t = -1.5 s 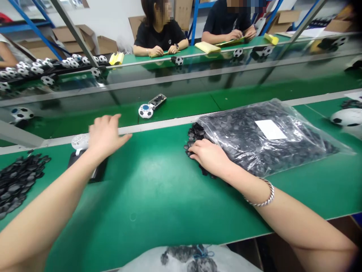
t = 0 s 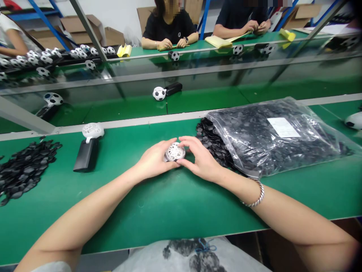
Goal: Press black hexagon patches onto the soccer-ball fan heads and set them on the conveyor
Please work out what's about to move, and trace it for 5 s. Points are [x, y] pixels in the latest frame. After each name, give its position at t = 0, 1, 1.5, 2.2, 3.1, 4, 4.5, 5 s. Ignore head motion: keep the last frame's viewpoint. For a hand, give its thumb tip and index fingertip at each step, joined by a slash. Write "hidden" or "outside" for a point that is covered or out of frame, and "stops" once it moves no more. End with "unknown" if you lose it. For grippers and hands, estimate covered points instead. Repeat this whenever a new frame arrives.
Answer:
black hexagon patch: hidden [200, 152] [189, 157] [185, 159] [181, 162] [166, 163] stops
black hexagon patch: hidden hidden hidden hidden hidden hidden [189, 151] [183, 159]
left hand: [180, 164]/[177, 140] [162, 160]/[180, 145] [170, 165]/[181, 143] [177, 166]/[181, 142] [181, 165]/[181, 146] [173, 169]/[183, 151] [175, 169]/[181, 147] [174, 169]/[181, 148]
right hand: [179, 161]/[178, 148] [203, 154]/[199, 151] [192, 158]/[188, 156] [189, 158]/[185, 160] [181, 164]/[188, 159] [190, 149]/[193, 145] [190, 151]/[189, 152] [187, 157]/[185, 159]

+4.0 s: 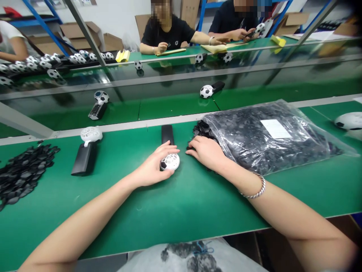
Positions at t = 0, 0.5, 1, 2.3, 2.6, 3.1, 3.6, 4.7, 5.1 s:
soccer-ball fan with black handle: [170, 151] [166, 151] [165, 152] [176, 148] [185, 146] [165, 154] [155, 156] [176, 90] [192, 89]
black hexagon patch: hidden [186, 153] [180, 160] [172, 164] [160, 165] [157, 163] [158, 163] hidden hidden
left hand: [171, 171]/[180, 153] [172, 171]/[178, 149] [172, 171]/[178, 151] [176, 171]/[179, 155] [169, 166]/[169, 149] [166, 168]/[170, 148] [166, 168]/[170, 149] [129, 131]/[107, 110] [105, 144]/[98, 136]
right hand: [187, 151]/[190, 147] [187, 153]/[187, 154] [184, 159]/[182, 161] [186, 149]/[187, 148] [195, 148]/[194, 149] [178, 162]/[175, 160] [170, 165]/[172, 164] [177, 107]/[182, 106] [189, 107]/[191, 100]

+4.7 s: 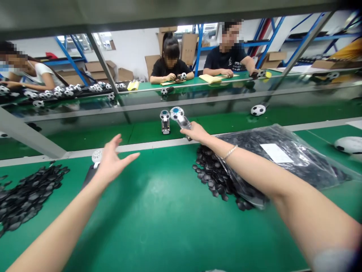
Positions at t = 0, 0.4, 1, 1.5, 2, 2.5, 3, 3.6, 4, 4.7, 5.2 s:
soccer-ball fan with black handle: [182, 120] [195, 119] [252, 127] stops
soccer-ball fan with black handle: [94, 165] [101, 167] [170, 176] [176, 179] stops
black hexagon patch: hidden hidden hidden [196, 178] [185, 182] [184, 184] [184, 184] [187, 183] [184, 184] [184, 185] [185, 188]
left hand: [139, 154]/[121, 135] [114, 166]/[108, 157] [174, 186]/[173, 158] [175, 188]/[181, 165] [178, 188]/[181, 166] [185, 188]/[181, 167] [184, 186]/[182, 168] [183, 188]/[180, 167] [185, 187]/[181, 167] [184, 187]/[181, 166] [183, 190]/[181, 167]
right hand: [181, 131]/[186, 130] [192, 131]/[194, 124] [196, 173]/[196, 173] [198, 176]/[196, 179] [191, 184]/[184, 182] [188, 186]/[188, 186] [186, 185]/[187, 173] [191, 183]/[187, 184] [186, 184]/[187, 184] [188, 186]/[189, 186] [187, 189]/[187, 190]

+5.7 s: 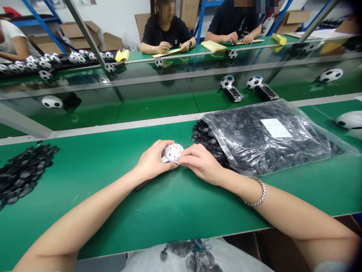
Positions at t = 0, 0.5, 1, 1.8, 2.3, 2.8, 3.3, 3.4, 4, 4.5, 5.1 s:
black hexagon patch: [178, 162] [176, 161] [174, 162] [165, 162] stops
black hexagon patch: hidden hidden hidden [186, 151] [186, 158] [194, 162] [192, 159] [191, 159] [179, 165] [177, 166] [183, 159]
left hand: [177, 165]/[174, 144] [178, 164]/[175, 145] [168, 163]/[175, 144] [171, 168]/[178, 147] unknown
right hand: [183, 163]/[178, 164] [177, 161]/[179, 153] [187, 148]/[187, 147] [190, 150]/[186, 151] [188, 158]/[183, 156] [195, 148]/[192, 150] [194, 163]/[193, 164] [192, 163]/[190, 162] [182, 165]/[178, 166] [181, 165]/[180, 166] [185, 163]/[178, 162]

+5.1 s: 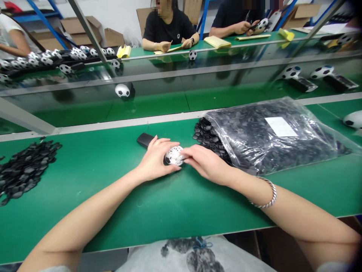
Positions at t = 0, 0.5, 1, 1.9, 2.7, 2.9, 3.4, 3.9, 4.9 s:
soccer-ball fan with black handle: [166, 152] [167, 152] [167, 152] [167, 152] [173, 149] stops
black hexagon patch: [184, 157] [184, 161] [183, 162] [179, 163] [169, 165] [168, 164] [163, 163] hidden hidden
black hexagon patch: hidden hidden hidden hidden hidden hidden [187, 149] [177, 167] [176, 168]
left hand: [180, 169]/[180, 146] [180, 168]/[180, 146] [180, 169]/[180, 146] [181, 168]/[180, 147] [178, 171]/[184, 154] [176, 168]/[183, 154] [172, 169]/[180, 151] [176, 174]/[179, 152] unknown
right hand: [187, 161]/[179, 159] [188, 161]/[183, 161] [186, 163]/[183, 163] [189, 153]/[191, 150] [207, 144]/[205, 144] [194, 148]/[195, 146] [191, 150]/[187, 151] [180, 166]/[180, 166] [179, 168]/[181, 171]

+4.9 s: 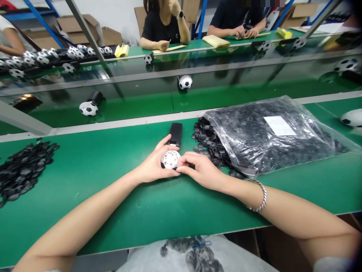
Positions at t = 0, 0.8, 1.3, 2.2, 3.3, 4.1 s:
soccer-ball fan with black handle: [173, 150] [173, 149] [174, 150] [177, 147] [176, 145] [179, 98]
right hand: [179, 168]/[181, 171] [176, 166]/[180, 166] [191, 153]/[191, 151] [201, 156]/[203, 161] [177, 157]/[177, 158] [229, 83]/[230, 83]

